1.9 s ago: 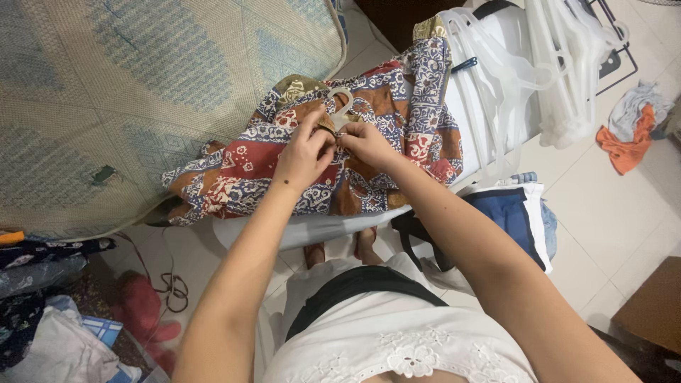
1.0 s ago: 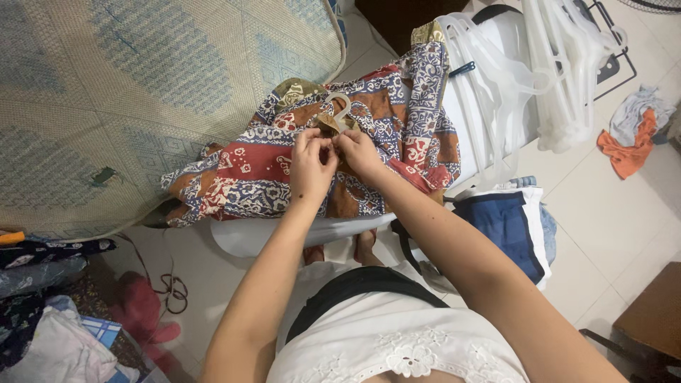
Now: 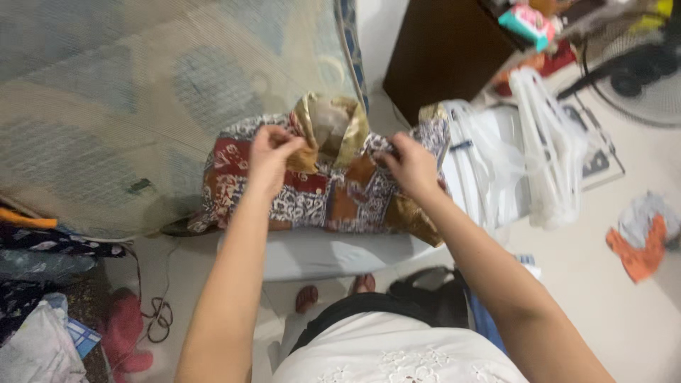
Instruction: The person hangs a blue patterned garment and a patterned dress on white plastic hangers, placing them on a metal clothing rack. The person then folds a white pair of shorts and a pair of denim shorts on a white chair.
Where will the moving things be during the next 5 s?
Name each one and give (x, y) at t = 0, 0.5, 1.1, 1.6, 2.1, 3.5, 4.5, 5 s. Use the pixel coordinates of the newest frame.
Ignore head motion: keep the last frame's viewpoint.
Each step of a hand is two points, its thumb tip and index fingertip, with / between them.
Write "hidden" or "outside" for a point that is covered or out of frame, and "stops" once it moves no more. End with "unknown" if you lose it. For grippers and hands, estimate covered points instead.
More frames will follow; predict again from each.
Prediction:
red and brown patterned dress: (330, 186) (269, 149) (128, 218) (45, 333) (103, 263) outside (41, 289) (13, 260)
white plastic hanger: (332, 122) (165, 109) hidden hidden outside hidden hidden hidden
left hand: (298, 142)/(288, 132) (170, 139)/(103, 108) unknown
right hand: (377, 155)/(390, 142) (286, 96)/(292, 72) outside unknown

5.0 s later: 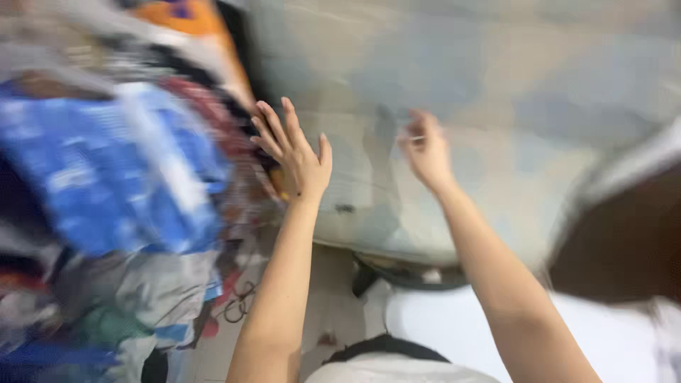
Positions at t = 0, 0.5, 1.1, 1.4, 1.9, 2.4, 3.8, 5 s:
left hand: (322, 136)/(284, 103) (510, 199)/(512, 153) outside outside outside outside outside outside
right hand: (401, 139)/(412, 113) outside outside outside outside outside outside outside

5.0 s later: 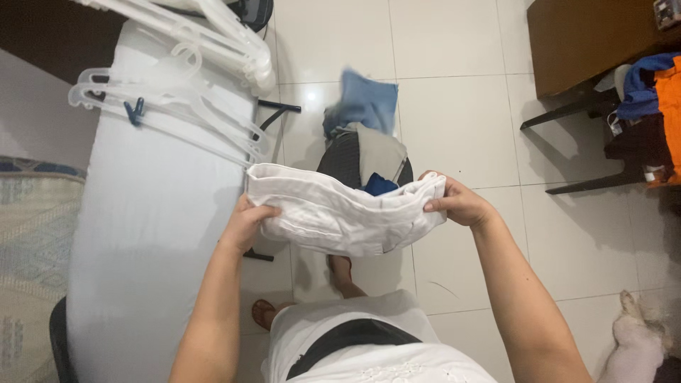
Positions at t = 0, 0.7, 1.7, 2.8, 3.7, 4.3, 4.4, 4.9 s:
white shorts: (343, 213) (103, 286) (185, 272) (171, 230) hidden hidden hidden hidden
left hand: (276, 211)/(277, 189) outside outside/(193, 380) (188, 268)/(145, 255) (394, 135)/(378, 108) (361, 122)/(334, 116) (361, 117)/(334, 110) (335, 97)/(321, 89)
right hand: (428, 208)/(420, 185) (141, 137)/(118, 84) (312, 257)/(297, 255) (282, 204)/(290, 167) (662, 209)/(677, 201) (538, 40)/(539, 27) (506, 29)/(507, 20) (416, 82)/(418, 74)

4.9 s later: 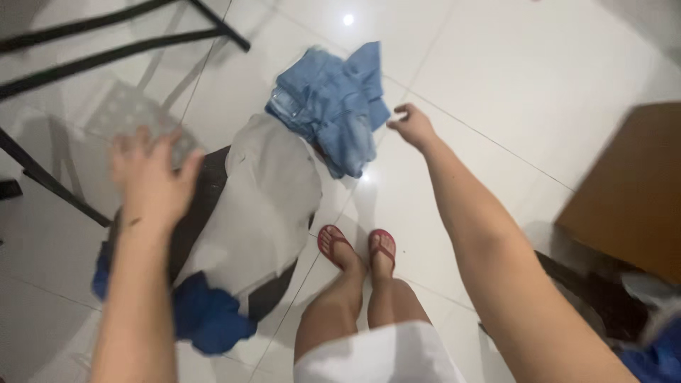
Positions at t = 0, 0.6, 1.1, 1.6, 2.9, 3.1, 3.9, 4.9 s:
denim shorts: (332, 106) (340, 102) (431, 168) (243, 338) (158, 263) stops
left hand: (201, 154)/(178, 129) (242, 241)/(195, 230) (221, 364)/(182, 359) outside outside outside unknown
right hand: (388, 124)/(398, 110) (361, 128)/(367, 122) (449, 156)/(436, 143) (376, 365)/(337, 301) outside outside outside outside

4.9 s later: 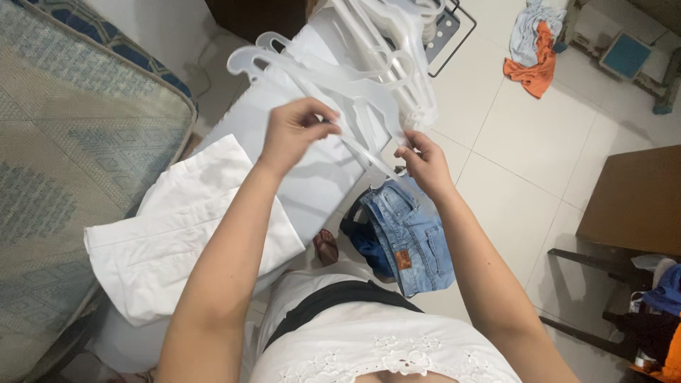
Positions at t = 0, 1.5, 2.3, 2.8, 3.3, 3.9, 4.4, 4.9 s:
white shorts: (186, 232) (233, 234) (223, 236) (216, 223) (212, 222) (201, 229) (194, 222) (142, 237)
white plastic hanger: (346, 94) (162, 270) (164, 312) (223, 251) (231, 245) (228, 259) (213, 309) (128, 214)
left hand: (334, 128)/(331, 119) (117, 246)/(111, 244) (111, 271)/(109, 265) (221, 212)/(218, 205) (250, 206)/(240, 198) (246, 210)/(232, 202) (214, 180)/(190, 167) outside
right hand: (400, 152)/(402, 133) (211, 228)/(184, 235) (240, 217)/(216, 221) (270, 215)/(246, 212) (262, 213)/(250, 209) (260, 221)/(250, 218) (275, 262)/(258, 262) (223, 202)/(218, 195)

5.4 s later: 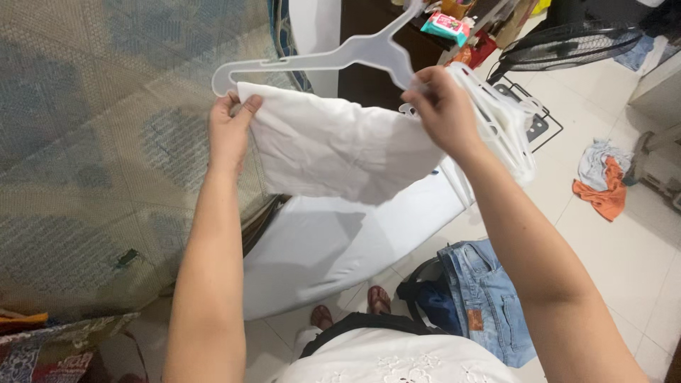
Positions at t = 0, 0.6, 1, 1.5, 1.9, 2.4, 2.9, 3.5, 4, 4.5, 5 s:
white shorts: (340, 144) (327, 179) (333, 206) (344, 194) (359, 203) stops
denim shorts: (487, 298) (487, 298) (487, 298) (487, 298) (487, 298) (487, 298) (478, 270) (495, 261) (489, 267) (523, 299) (565, 270)
white plastic hanger: (367, 51) (370, 78) (372, 160) (390, 159) stops
left hand: (259, 97)/(252, 95) (273, 192)/(257, 176) (307, 208)/(293, 178) (353, 247)/(341, 205) (368, 213)/(358, 193) (458, 241)/(460, 235) (427, 241)/(411, 245) (497, 258)/(490, 254) (445, 253)/(441, 240) (529, 250)/(557, 246) (595, 236)/(600, 222)
right hand: (405, 96)/(418, 82) (407, 122)/(416, 112) (390, 186)/(398, 181) (408, 188)/(413, 181) (467, 239)/(478, 229) (533, 296)/(546, 290) (499, 293)/(501, 284) (479, 264)/(505, 251) (504, 269)/(510, 250) (539, 288)/(533, 267) (606, 322)/(638, 310)

